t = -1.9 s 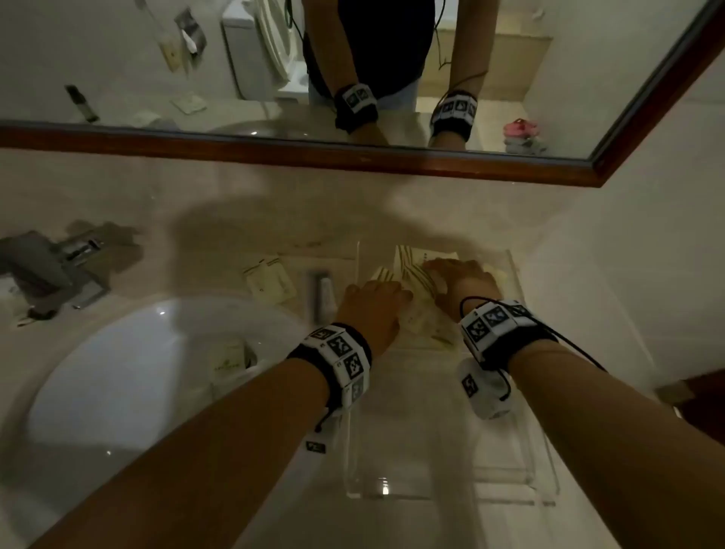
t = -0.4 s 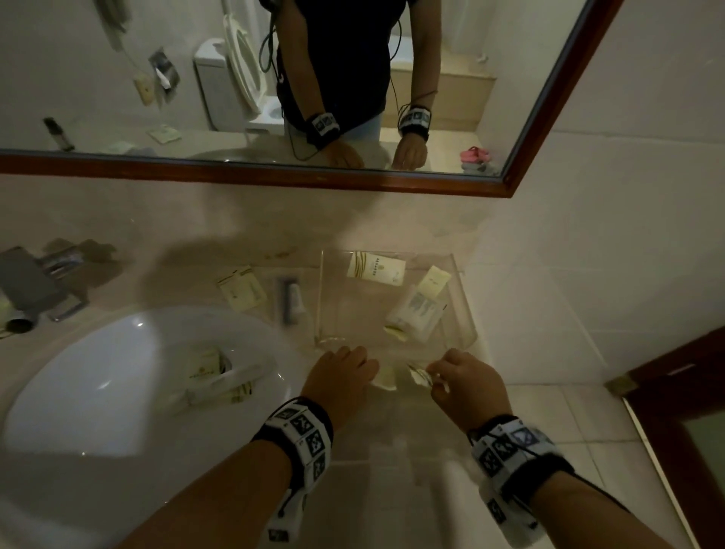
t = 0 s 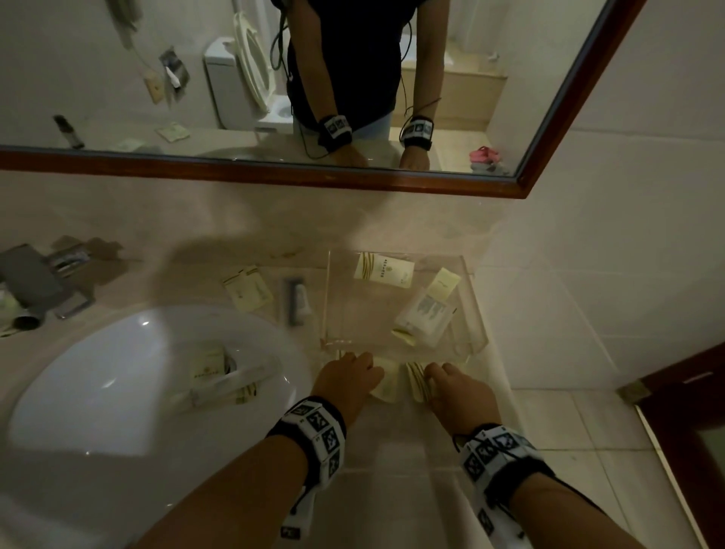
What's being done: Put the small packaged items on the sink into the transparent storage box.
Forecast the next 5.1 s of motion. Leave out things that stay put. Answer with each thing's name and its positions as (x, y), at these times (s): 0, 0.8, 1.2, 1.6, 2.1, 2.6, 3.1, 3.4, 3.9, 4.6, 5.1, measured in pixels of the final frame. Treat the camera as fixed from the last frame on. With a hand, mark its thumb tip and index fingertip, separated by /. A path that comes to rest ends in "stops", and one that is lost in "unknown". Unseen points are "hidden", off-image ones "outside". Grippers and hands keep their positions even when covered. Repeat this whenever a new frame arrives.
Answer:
small cream striped sachet: (248, 290) (248, 290) (248, 290) (248, 290) (250, 292) (249, 290) (266, 273) (308, 281) (384, 355) (384, 378) (381, 381)
small cream striped sachet: (385, 269) (385, 269) (385, 269) (385, 269) (385, 269) (378, 278) (374, 275) (386, 276) (425, 331) (427, 377) (428, 376)
left hand: (344, 429)/(362, 405) (376, 300)/(377, 292) (322, 284)/(326, 260) (229, 302)/(264, 265) (239, 303)/(263, 279) (237, 290)/(251, 275) (256, 267)/(268, 263) (293, 278)/(300, 273) (352, 382)/(363, 364) (349, 420)/(363, 392) (371, 399)/(373, 378)
right hand: (432, 386)/(426, 372) (425, 322)/(434, 325) (388, 285)/(392, 256) (369, 287)/(376, 249) (372, 284)/(378, 260) (377, 290)/(370, 265) (375, 270)/(367, 263) (393, 277)/(392, 276) (442, 351)/(447, 345) (447, 409)/(450, 397) (421, 395)/(432, 383)

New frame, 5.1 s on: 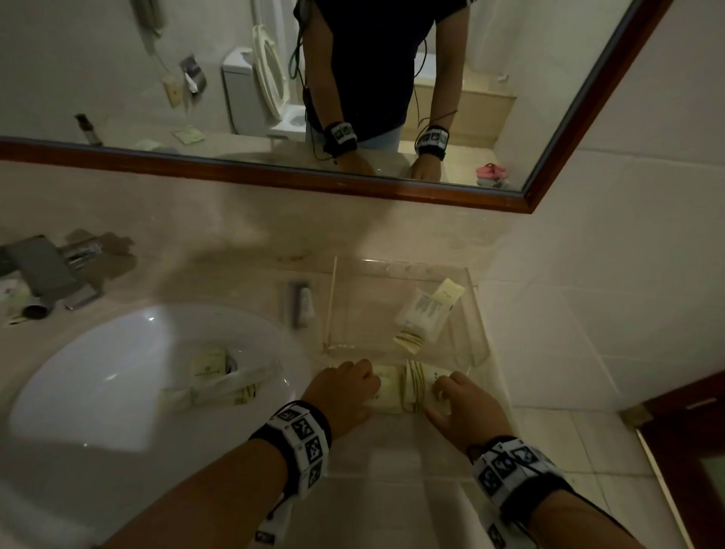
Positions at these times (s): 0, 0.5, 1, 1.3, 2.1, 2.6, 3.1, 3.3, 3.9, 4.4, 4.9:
small cream striped sachet: (428, 385) (437, 387) (445, 389) stops
small cream striped sachet: (208, 363) (208, 363) (208, 363) (208, 363) (208, 363) (208, 363) (212, 360) (217, 364) (208, 363) (203, 358) (294, 366)
left hand: (371, 404)/(374, 383) (327, 384)/(325, 373) (175, 410)/(181, 393) (122, 405)/(130, 389) (154, 382)/(175, 365) (194, 379)/(206, 356) (203, 378)/(213, 363) (208, 380)/(213, 367) (192, 362)/(199, 340) (175, 356)/(171, 339) (275, 374)/(269, 352)
right hand: (421, 403)/(432, 392) (378, 378)/(390, 380) (271, 379)/(278, 386) (226, 379)/(233, 386) (233, 388)/(242, 390) (233, 399)/(239, 371) (227, 366)/(233, 362) (216, 366)/(228, 345) (219, 352)/(225, 357) (235, 351)/(232, 350) (320, 366)/(316, 358)

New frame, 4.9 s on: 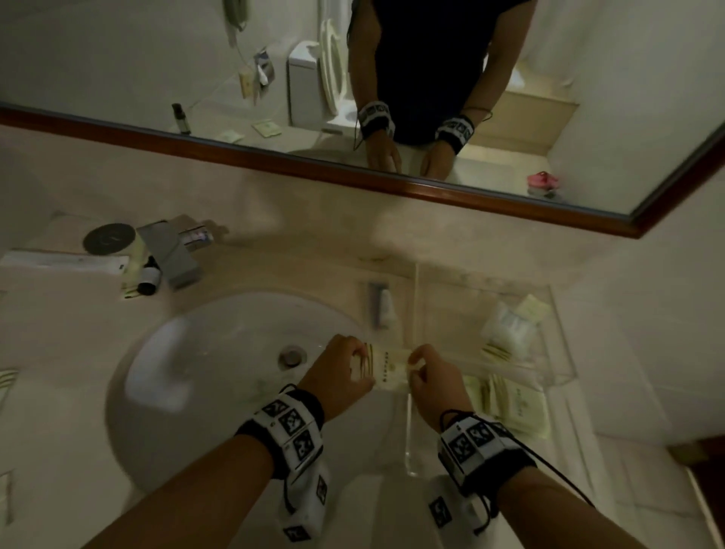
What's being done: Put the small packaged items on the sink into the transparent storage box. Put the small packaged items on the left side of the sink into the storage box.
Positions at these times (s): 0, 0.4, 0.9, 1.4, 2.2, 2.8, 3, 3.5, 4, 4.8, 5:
small cream striped sachet: (387, 367) (452, 394) (458, 392) (454, 393) hidden hidden hidden hidden hidden (455, 387) (455, 387)
small cream striped sachet: (6, 387) (6, 387) (6, 387) (6, 387) (6, 387) (6, 387) (6, 387) (6, 387) (23, 395) (101, 378) (159, 368)
small cream striped sachet: outside outside outside outside outside outside outside outside outside (114, 439) (180, 407)
left hand: (371, 373)/(364, 351) (443, 411)/(438, 382) (433, 401)/(436, 378) (430, 396)/(436, 375) (359, 386)/(357, 349) (133, 424)/(137, 383) (47, 441)/(56, 406) outside (14, 415)/outside (49, 395)/(64, 380) (106, 375)/(132, 365)
right hand: (413, 370)/(408, 362) (485, 398)/(477, 374) (477, 404)/(477, 372) (473, 402)/(474, 374) (399, 377)/(394, 358) (200, 396)/(198, 381) (121, 420)/(119, 406) outside outside (122, 437)/(117, 426) (178, 412)/(189, 401)

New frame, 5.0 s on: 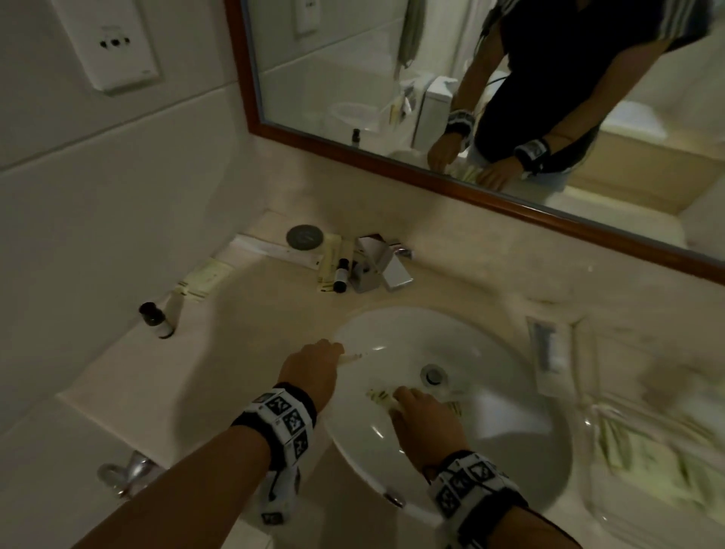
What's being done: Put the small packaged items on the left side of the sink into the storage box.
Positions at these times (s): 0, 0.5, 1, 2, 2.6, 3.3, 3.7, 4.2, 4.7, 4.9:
small cream striped sachet: (346, 359) (489, 387) (603, 427) (665, 457) (656, 456) (636, 450) stops
small cream striped sachet: (385, 400) (518, 420) (628, 459) (705, 477) (701, 481) stops
left hand: (327, 356)/(338, 352) (466, 381)/(472, 379) (576, 417)/(577, 414) (639, 458)/(654, 443) (638, 464)/(652, 441) (648, 458)/(654, 436) (570, 421)/(567, 403) (474, 405)/(466, 391) (410, 397)/(407, 396) (398, 410)/(395, 409)
right hand: (389, 404)/(390, 396) (541, 435)/(530, 420) (664, 487)/(650, 467) outside (705, 515)/(712, 500) (719, 505)/(713, 489) (638, 448)/(630, 432) (535, 419)/(527, 404) (475, 410)/(472, 410) (469, 413)/(471, 424)

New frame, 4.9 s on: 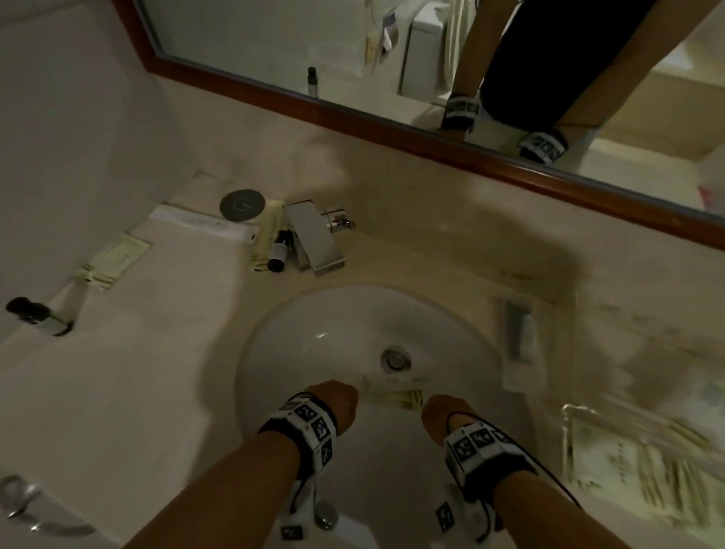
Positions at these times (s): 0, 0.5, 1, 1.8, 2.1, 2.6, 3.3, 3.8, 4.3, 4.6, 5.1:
long cream striped packet: (385, 397) (385, 397) (384, 372) (385, 382) (426, 392) (566, 454) outside (636, 535) (656, 544) stops
left hand: (344, 407)/(345, 404) (343, 400)/(343, 391) (348, 371)/(353, 344) (350, 366)/(346, 355) (383, 368)/(373, 359) (515, 429)/(500, 401) (598, 534)/(593, 490) (582, 523)/(590, 477) (633, 508)/(610, 479) (698, 475)/(668, 455) (723, 461)/(693, 414)
right hand: (428, 409)/(432, 419) (422, 410)/(427, 393) (405, 402)/(416, 374) (423, 395)/(428, 396) (476, 399)/(473, 399) (615, 470)/(618, 473) outside outside outside outside outside

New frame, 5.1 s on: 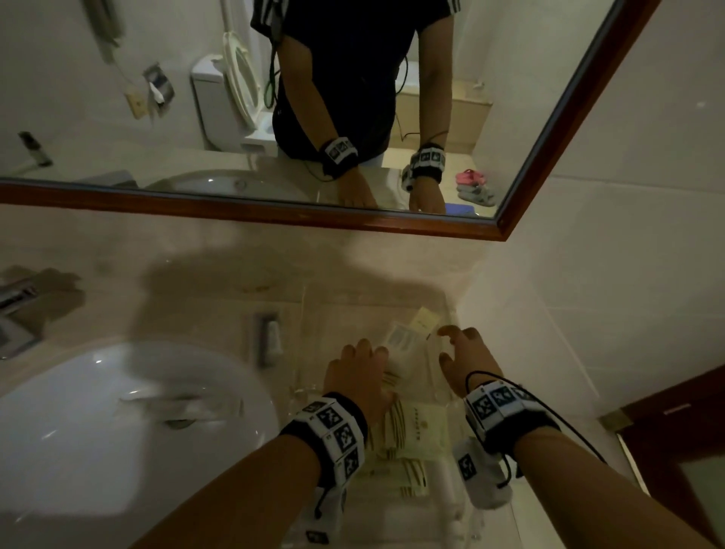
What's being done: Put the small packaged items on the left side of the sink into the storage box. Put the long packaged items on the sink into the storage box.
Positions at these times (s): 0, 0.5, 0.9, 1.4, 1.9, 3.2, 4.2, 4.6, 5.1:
long cream striped packet: (410, 338) (406, 343) (396, 338) (390, 370) (395, 454) (392, 473) hidden hidden hidden
left hand: (399, 387)/(383, 359) (391, 373)/(383, 357) (368, 345)/(367, 341) (348, 361)/(348, 367) (348, 441)/(347, 445) (339, 484)/(355, 476) (110, 480)/(128, 458) outside outside
right hand: (444, 354)/(440, 333) (426, 344)/(416, 316) (426, 337)/(424, 330) (426, 369)/(424, 365) (436, 461)/(437, 453) (428, 485)/(431, 470) (217, 439)/(219, 448) (2, 476)/outside outside

